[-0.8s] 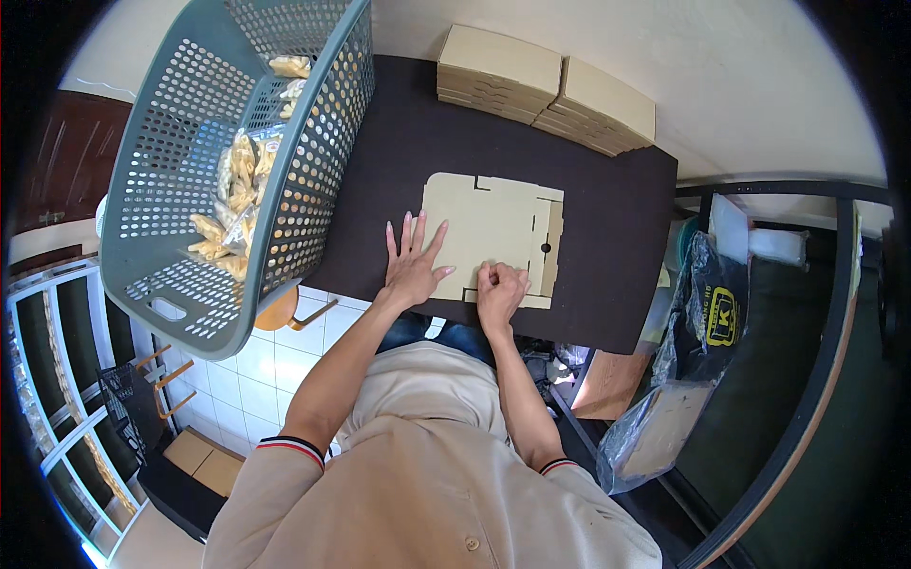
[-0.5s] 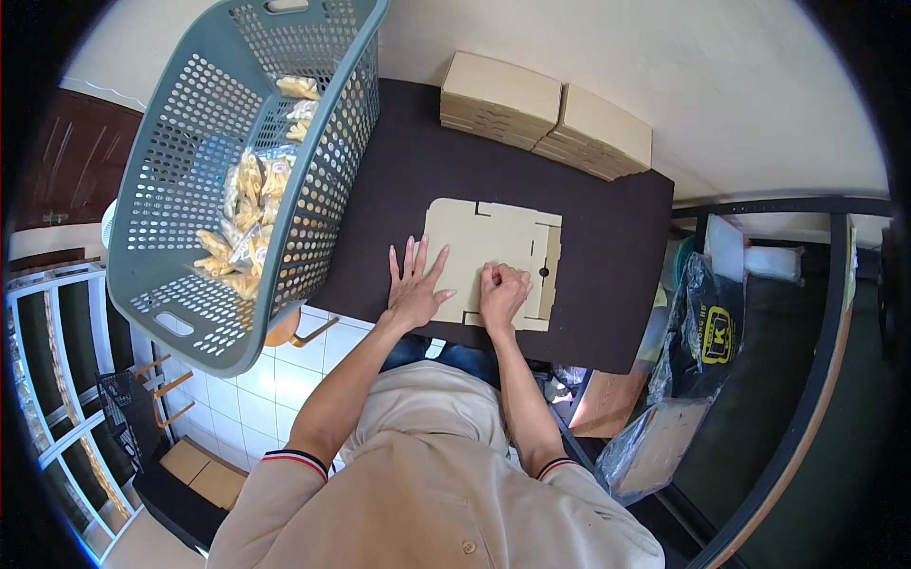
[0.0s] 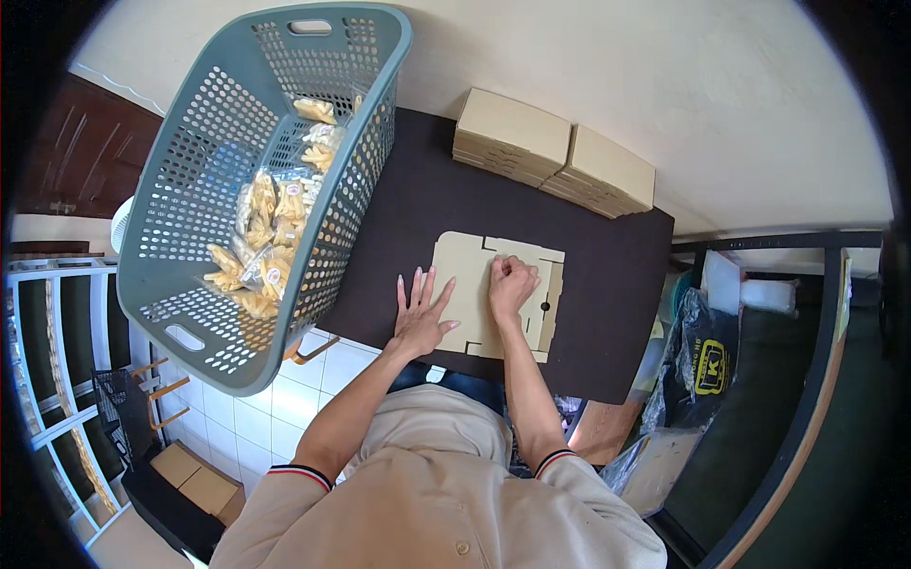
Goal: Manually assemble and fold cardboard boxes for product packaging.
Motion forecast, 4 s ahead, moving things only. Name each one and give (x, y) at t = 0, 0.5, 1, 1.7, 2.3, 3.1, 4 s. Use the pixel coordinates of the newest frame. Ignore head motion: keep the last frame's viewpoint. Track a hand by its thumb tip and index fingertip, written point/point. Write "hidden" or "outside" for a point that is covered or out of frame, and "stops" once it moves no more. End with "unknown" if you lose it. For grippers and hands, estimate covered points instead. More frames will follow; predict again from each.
right hand: (498, 260)/(500, 269) (501, 290)/(506, 305) (470, 345)/(477, 356) (471, 340)/(476, 349) (470, 337)/(476, 346) (472, 328)/(476, 334) (482, 277)/(485, 285)

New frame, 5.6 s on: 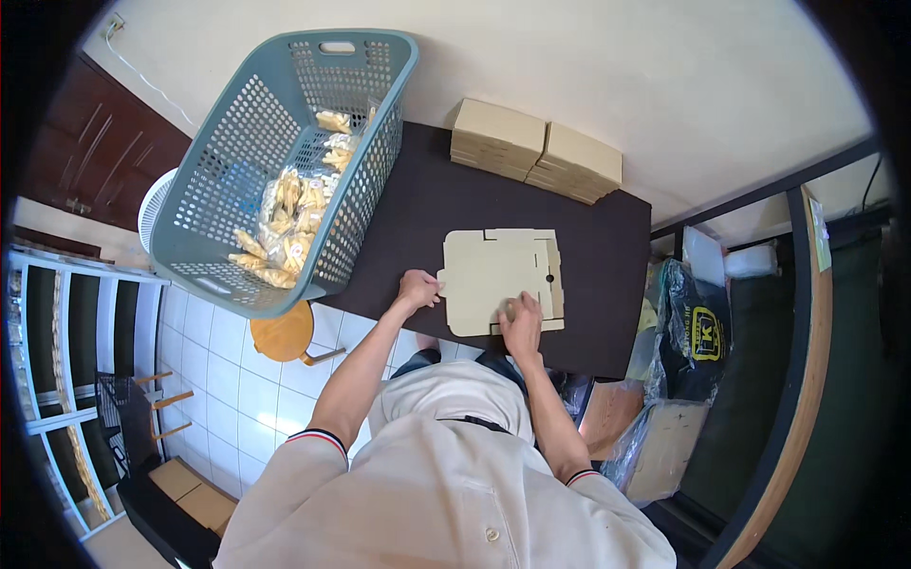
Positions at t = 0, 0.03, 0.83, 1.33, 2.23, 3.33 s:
flat cardboard box blank: (500, 282) (505, 283) (513, 288) (513, 288) (509, 288) (453, 267)
right hand: (500, 314)/(507, 305) (501, 314)/(508, 307) (469, 320)/(474, 325) (463, 291)/(470, 296) (525, 336)/(526, 337) (505, 317)/(510, 324)

